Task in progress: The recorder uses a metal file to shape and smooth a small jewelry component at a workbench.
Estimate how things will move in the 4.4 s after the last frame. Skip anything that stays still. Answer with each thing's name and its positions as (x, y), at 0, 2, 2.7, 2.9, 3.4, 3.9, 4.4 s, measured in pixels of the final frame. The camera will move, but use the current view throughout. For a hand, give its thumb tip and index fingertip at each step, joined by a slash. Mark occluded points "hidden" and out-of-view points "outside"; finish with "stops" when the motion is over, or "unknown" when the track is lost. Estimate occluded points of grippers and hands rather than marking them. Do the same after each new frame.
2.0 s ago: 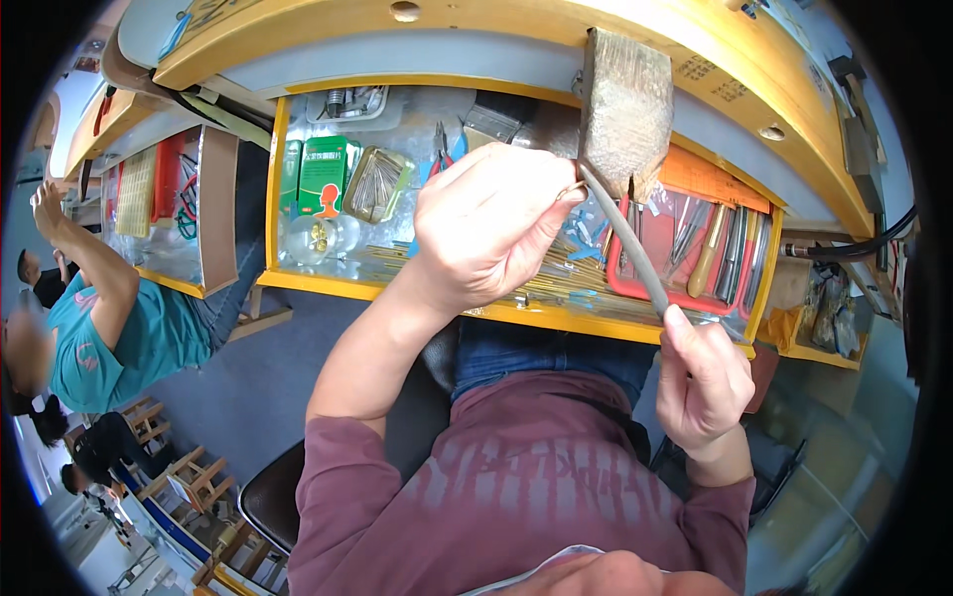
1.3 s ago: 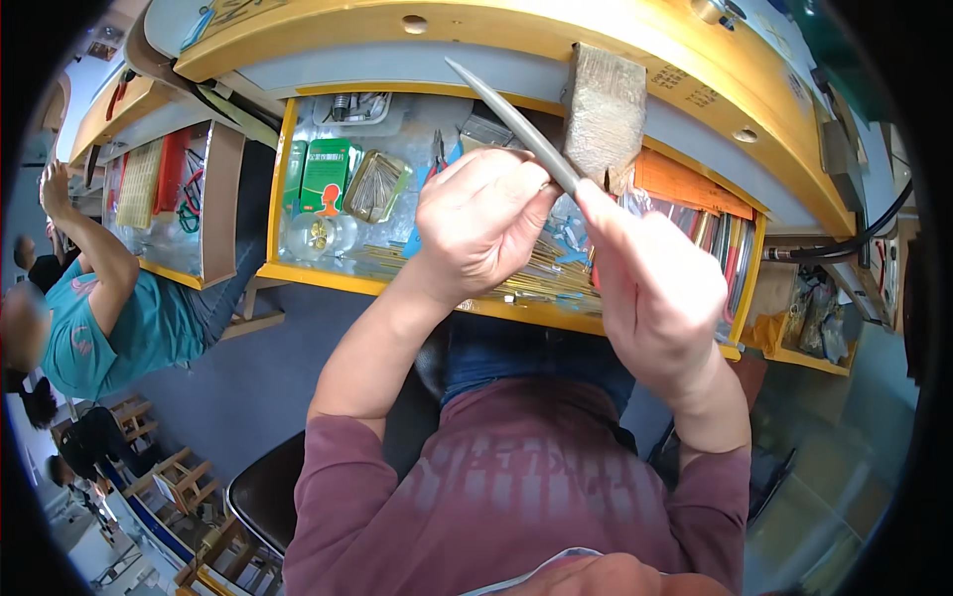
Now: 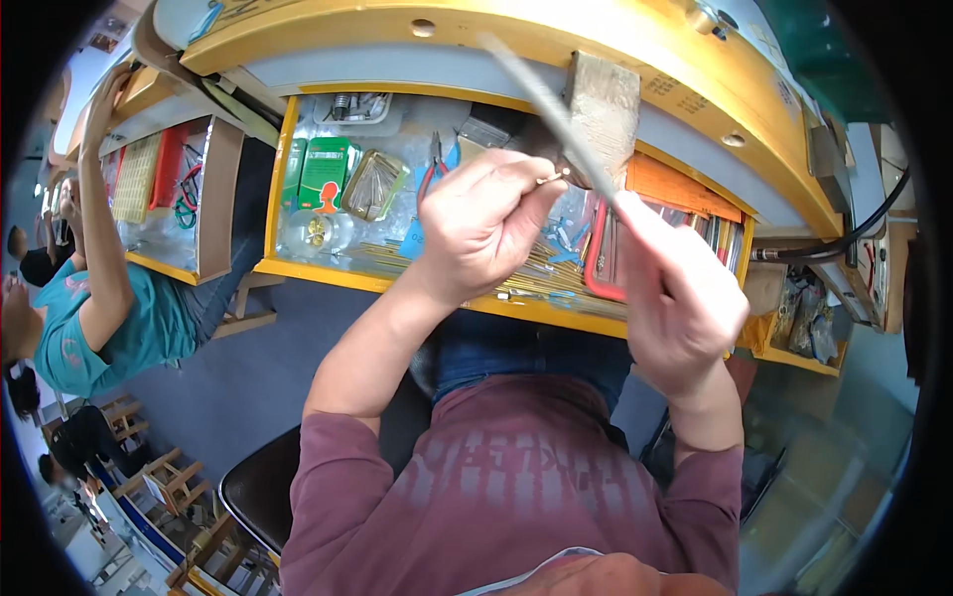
long tapered metal file: (569, 134) (622, 227) (602, 227) (570, 191) (635, 178) (565, 175) (562, 163)
right hand: (621, 241)/(626, 195) (645, 296)/(658, 257) (642, 317)/(639, 277) (626, 294)/(617, 248) (645, 287)/(656, 251) (634, 283)/(620, 237) (629, 266)/(626, 223)

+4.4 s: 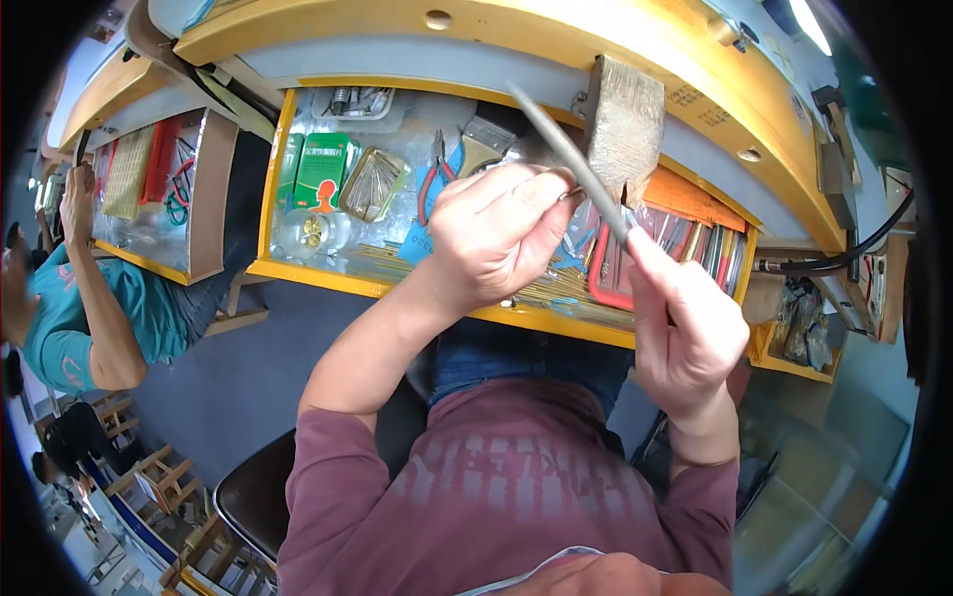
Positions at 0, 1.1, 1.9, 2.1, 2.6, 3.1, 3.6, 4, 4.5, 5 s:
long tapered metal file: (582, 173) (641, 211) (636, 243) (639, 253) (560, 170) (657, 178) (553, 150) (573, 164) stops
small gold ring: (572, 192) (597, 226) (573, 190) (579, 190) (557, 195) (586, 190) (562, 192) (571, 194) stops
left hand: (565, 195)/(569, 182) (587, 237)/(591, 218) (569, 197)/(573, 178) stops
right hand: (644, 281)/(646, 240) (656, 316)/(658, 286) (654, 317)/(667, 281) (658, 329)/(671, 295) (627, 288)/(616, 239) (664, 290)/(674, 261) (620, 270)/(614, 216) (637, 283)/(633, 241) (634, 277)/(635, 237) (631, 270)/(631, 231)

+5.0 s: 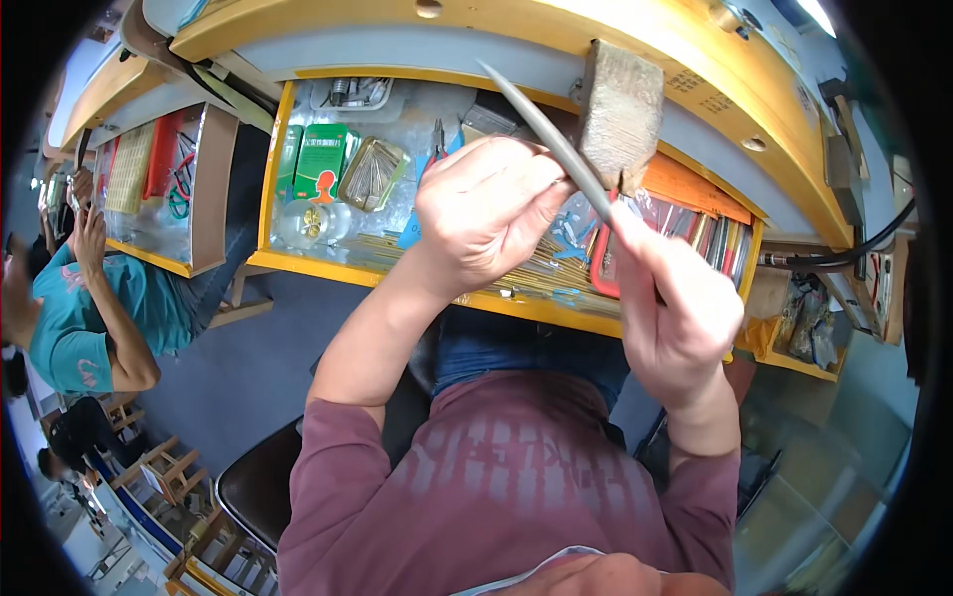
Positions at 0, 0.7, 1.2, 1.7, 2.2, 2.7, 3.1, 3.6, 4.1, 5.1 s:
long tapered metal file: (564, 152) (692, 168) (650, 185) (635, 224) (605, 212) (600, 210) (625, 244) (630, 183) (735, 151) (717, 189)
small gold ring: (563, 180) (593, 199) (566, 201) (566, 178) (569, 186) (562, 186) (572, 184) (551, 215) (642, 210) (688, 217)
left hand: (565, 180)/(563, 167) (587, 213)/(597, 225) (568, 216)/(580, 217) (563, 185)/(561, 166) (562, 185)/(565, 168) (562, 182)/(564, 169) (562, 180)/(567, 166) (557, 237)/(553, 208) (619, 216)/(640, 218) (653, 213)/(685, 228)
right hand: (628, 260)/(625, 219) (658, 282)/(657, 253) (650, 296)/(644, 267) (656, 309)/(667, 270) (652, 311)/(647, 266) (649, 304)/(648, 261) (653, 318)/(658, 285) (658, 266)/(666, 235) (678, 271)/(670, 264) (673, 291)/(667, 283)

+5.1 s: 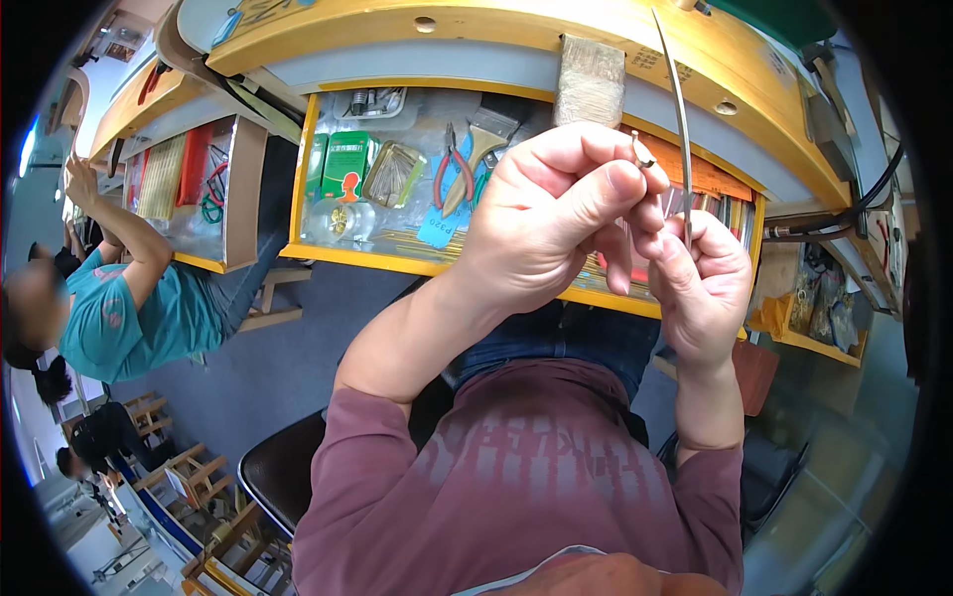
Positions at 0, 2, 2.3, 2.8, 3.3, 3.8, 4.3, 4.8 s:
long tapered metal file: (685, 143) (588, 181) (543, 131) (558, 151) (546, 142) (567, 125) (635, 212) (549, 140)
small gold ring: (642, 155) (562, 159) hidden hidden hidden (562, 159) (568, 161) (573, 170)
left hand: (606, 153)/(645, 168) (552, 163)/(567, 153) (545, 157)/(558, 138) (547, 163)/(564, 144) (542, 164)/(559, 134) (546, 162)/(557, 155) (549, 160)/(554, 160) (547, 161)/(562, 145)
right hand: (658, 241)/(653, 235) (640, 275)/(626, 223) (615, 221)/(596, 179) (623, 246)/(603, 191) (610, 237)/(591, 180) (638, 228)/(623, 188) (662, 295)/(669, 254) (617, 230)/(596, 182)

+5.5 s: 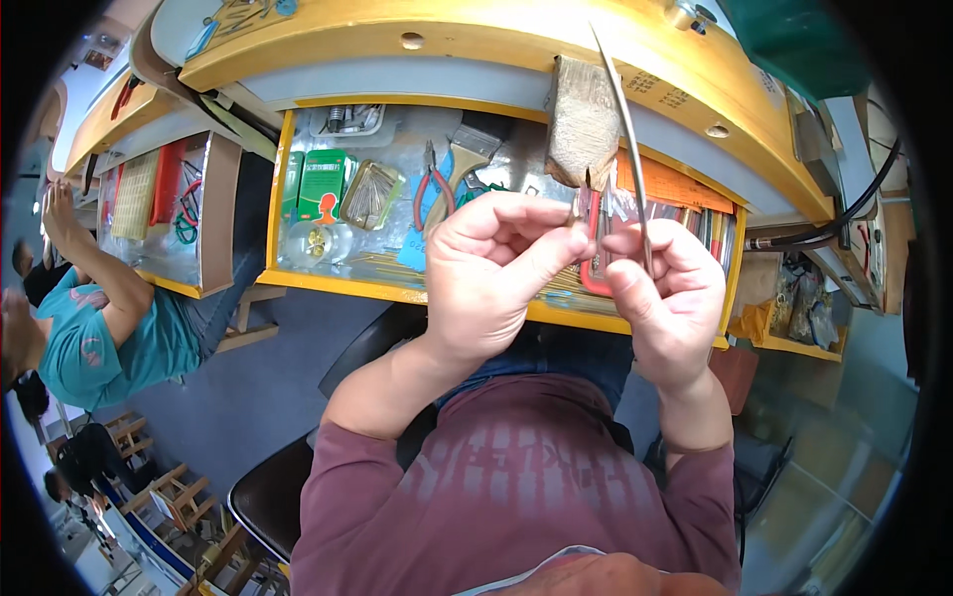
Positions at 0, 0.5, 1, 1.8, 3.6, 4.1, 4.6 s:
long tapered metal file: (633, 155) (661, 169) (640, 222) (561, 191) (611, 191) (611, 197) (614, 199)
small gold ring: (575, 215) (613, 186) (566, 193) hidden (537, 159) (547, 174) (551, 186)
left hand: (572, 239)/(565, 209) (600, 218)/(591, 185) (541, 194)/(560, 197) (538, 194)/(550, 163) (515, 159)/(539, 193) (516, 176)/(544, 207) (531, 196)/(544, 200)
right hand: (607, 271)/(610, 240) (639, 273)/(633, 251) (646, 287)/(643, 249) (628, 284)/(605, 234) (641, 267)/(645, 229) stops

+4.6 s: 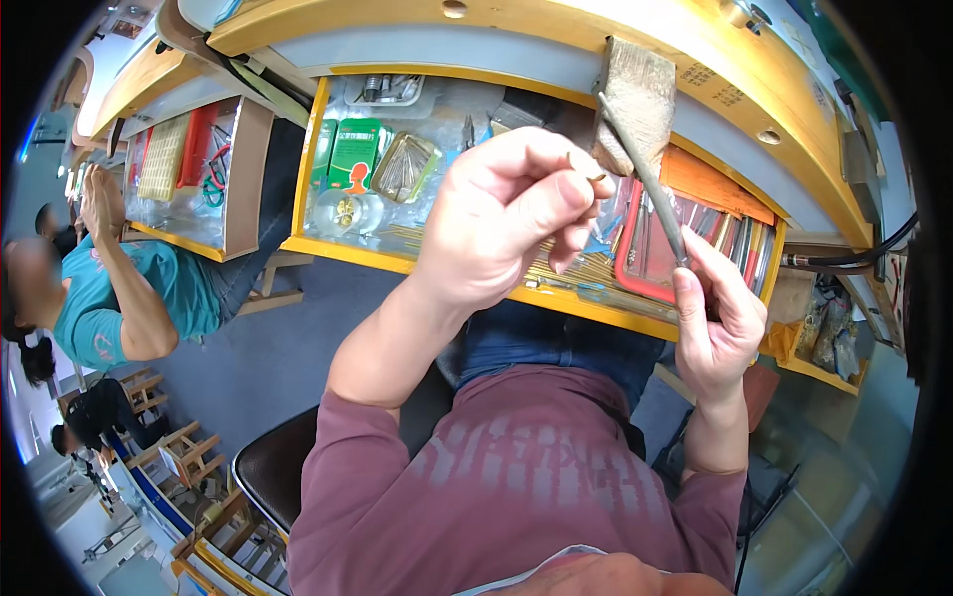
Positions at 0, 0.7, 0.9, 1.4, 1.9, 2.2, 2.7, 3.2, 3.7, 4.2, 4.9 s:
long tapered metal file: (655, 194) (657, 222) (657, 228) (646, 230) (666, 223) (611, 177) (612, 177) (606, 173) (608, 177) (611, 186) (655, 194)
left hand: (571, 180)/(584, 186) (582, 173)/(584, 157) (580, 173)/(581, 160) (581, 176)/(580, 157) (583, 171)/(582, 154) (581, 169)/(581, 152) (583, 169)/(582, 153) (577, 169)/(580, 153) (575, 169)/(578, 153) (580, 172)/(580, 156) (590, 197)/(607, 189)
right hand: (678, 272)/(686, 233) (679, 298)/(690, 259) (680, 307)/(690, 270) (676, 321)/(678, 284) (677, 313)/(689, 281) (660, 280)/(649, 231) (661, 279)/(655, 233) (658, 278)/(654, 231) (656, 277)/(656, 231) (661, 286)/(661, 240) (684, 278)/(690, 246)

